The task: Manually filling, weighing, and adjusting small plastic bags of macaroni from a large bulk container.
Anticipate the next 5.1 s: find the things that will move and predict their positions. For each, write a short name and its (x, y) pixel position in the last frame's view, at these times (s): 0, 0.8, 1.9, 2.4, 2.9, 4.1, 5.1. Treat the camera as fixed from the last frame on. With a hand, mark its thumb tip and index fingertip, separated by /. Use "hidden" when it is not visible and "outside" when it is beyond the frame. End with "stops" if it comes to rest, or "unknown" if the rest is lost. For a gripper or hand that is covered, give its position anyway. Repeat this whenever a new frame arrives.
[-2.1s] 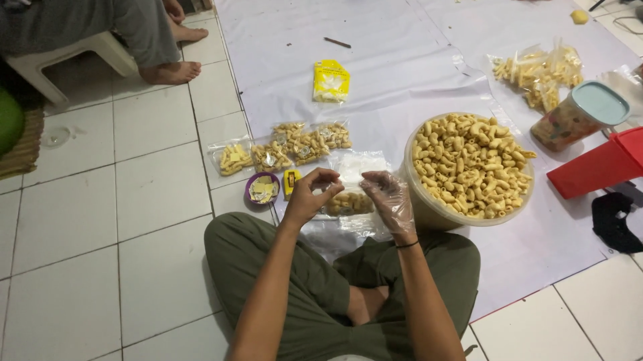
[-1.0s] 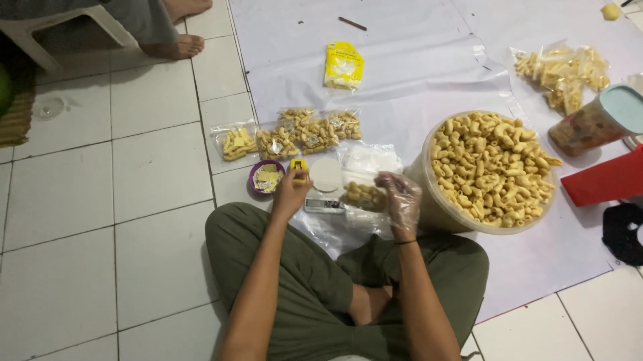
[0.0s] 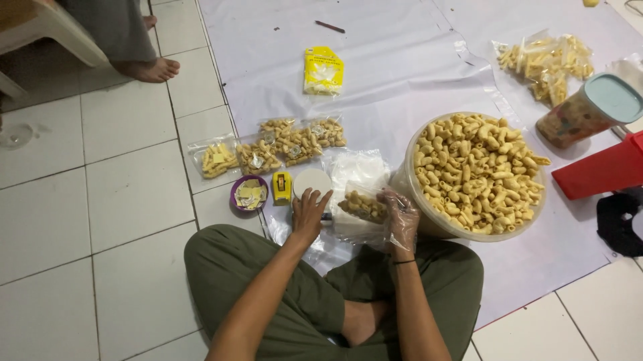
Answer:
small clear bag filled with macaroni: (363, 205) (368, 202) (376, 192) (370, 190) (360, 201) (358, 195) (360, 202)
left hand: (317, 224)/(329, 193) (311, 220)/(312, 222) (362, 214)/(361, 200) (362, 212)/(357, 199) (288, 192)/(291, 183) (279, 199)/(279, 204) (279, 206)/(277, 211)
right hand: (386, 191)/(386, 188) (391, 191)/(390, 189) (402, 186)/(401, 186) (392, 183)/(392, 180) (381, 181)/(381, 181) (370, 185)/(369, 184) (375, 190)/(377, 189)

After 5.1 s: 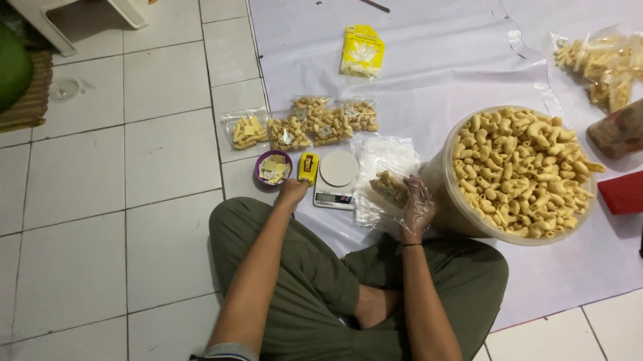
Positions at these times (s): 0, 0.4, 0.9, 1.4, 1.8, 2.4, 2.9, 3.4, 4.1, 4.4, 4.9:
small clear bag filled with macaroni: (390, 188) (390, 189) (387, 190) (386, 188) (386, 188) (387, 186) (390, 193) (389, 197) (387, 210) stops
left hand: (305, 182)/(302, 188) (299, 189)/(299, 189) (308, 183)/(305, 185) (305, 188)/(304, 189) (304, 186)/(302, 187) (366, 189)/(377, 181) (386, 181)/(400, 172) (398, 181)/(395, 171) (391, 195)/(391, 188) (385, 199)/(388, 190) (386, 195)/(376, 188)
right hand: (408, 177)/(410, 177) (412, 178)/(412, 177) (410, 181)/(411, 179) (410, 177)/(411, 175) (409, 177)/(406, 177) (405, 169)/(405, 165) (405, 175)/(403, 173) (400, 180)/(398, 178) (400, 192)/(400, 190) stops

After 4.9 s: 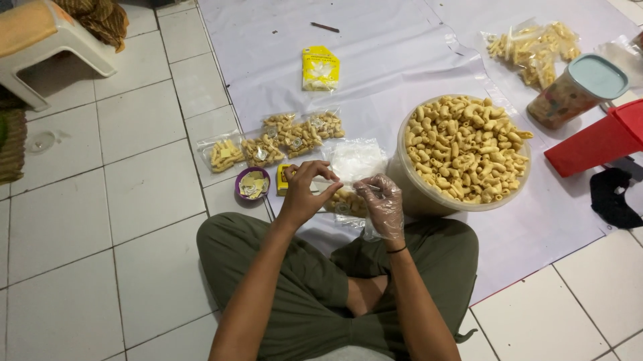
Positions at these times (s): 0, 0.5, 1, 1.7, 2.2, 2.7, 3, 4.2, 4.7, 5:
small clear bag filled with macaroni: (345, 201) (346, 198) (345, 207) (345, 208) (338, 194) (345, 141) (347, 119) (355, 120) stops
left hand: (342, 184)/(332, 179) (343, 183)/(345, 180) (345, 189)/(343, 189) (345, 190)/(347, 184) (331, 175)/(330, 180) (311, 148)/(308, 146) (310, 154)/(312, 151) (353, 213)/(357, 200) (356, 211)/(360, 204) (353, 201)/(357, 195)
right hand: (352, 180)/(357, 181) (350, 179)/(356, 180) (350, 179)/(356, 184) (354, 178)/(359, 185) (343, 176)/(349, 172) (359, 136)/(366, 141) (356, 115)/(372, 119) (361, 203)/(362, 197) (363, 197)/(364, 189) (356, 206)/(360, 187)

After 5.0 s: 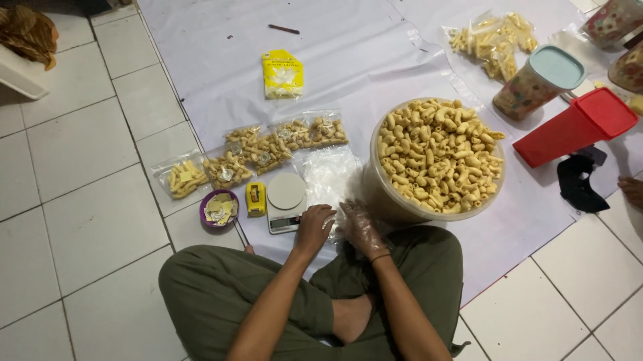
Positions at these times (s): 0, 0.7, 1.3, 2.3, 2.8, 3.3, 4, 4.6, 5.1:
small clear plastic bag: (332, 183) (332, 183) (337, 193) (339, 223) (340, 230) (337, 241) (336, 232) (332, 212) (334, 208)
left hand: (333, 221)/(336, 214) (334, 221)/(334, 220) (335, 189)/(329, 163) (340, 205)/(337, 190) (333, 203)/(332, 190) (331, 213)/(326, 208) (329, 201)/(329, 203) (321, 185)/(332, 184) (329, 185)/(339, 173)
right hand: (336, 226)/(339, 205) (343, 219)/(350, 222) (364, 226)/(352, 189) (345, 203)/(352, 170) (353, 205)/(355, 199) (339, 220)/(334, 207) (336, 216)/(334, 202) (348, 204)/(353, 202) (388, 145)/(393, 138)

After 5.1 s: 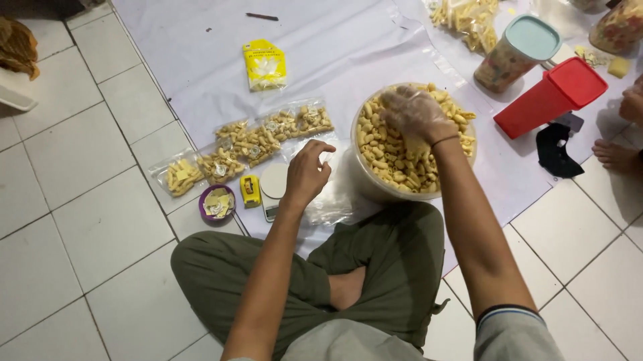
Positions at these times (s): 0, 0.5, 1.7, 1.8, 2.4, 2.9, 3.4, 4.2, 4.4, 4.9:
small clear plastic bag: (330, 188) (323, 184) (324, 185) (323, 185) (315, 183) (309, 170) (312, 169) (334, 183) (339, 181) (340, 181)
left hand: (323, 165)/(333, 152) (318, 157)/(323, 150) (314, 164)/(314, 153) (314, 165)/(315, 154) (309, 168)/(308, 152) (295, 158)/(295, 144) (300, 156)/(298, 142) (327, 164)/(326, 145) (333, 162)/(332, 143) (337, 163)/(336, 144)
right hand: (379, 121)/(384, 112) (383, 131)/(387, 118) (365, 108)/(363, 103) (364, 106)/(363, 97) (314, 158)/(313, 158) (333, 141)/(325, 127) (321, 120)/(320, 114) (439, 106)/(444, 95) (418, 128)/(423, 106) (406, 128)/(403, 126)

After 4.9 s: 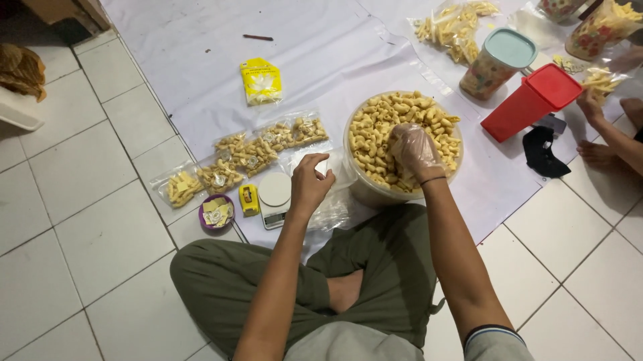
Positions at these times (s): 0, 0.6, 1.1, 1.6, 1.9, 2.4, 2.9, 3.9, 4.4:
handful of macaroni: (400, 143) (410, 141) (337, 164) hidden hidden hidden hidden hidden hidden
handful of macaroni: hidden hidden hidden hidden hidden (405, 155) (357, 160) hidden hidden
right hand: (393, 140)/(391, 139) (402, 136)/(396, 138) (333, 172)/(333, 162) (346, 165)/(342, 149) (404, 160)/(431, 152) (400, 156)/(397, 153) (351, 170)/(351, 149) (375, 140)/(370, 127) (386, 149)/(386, 146)

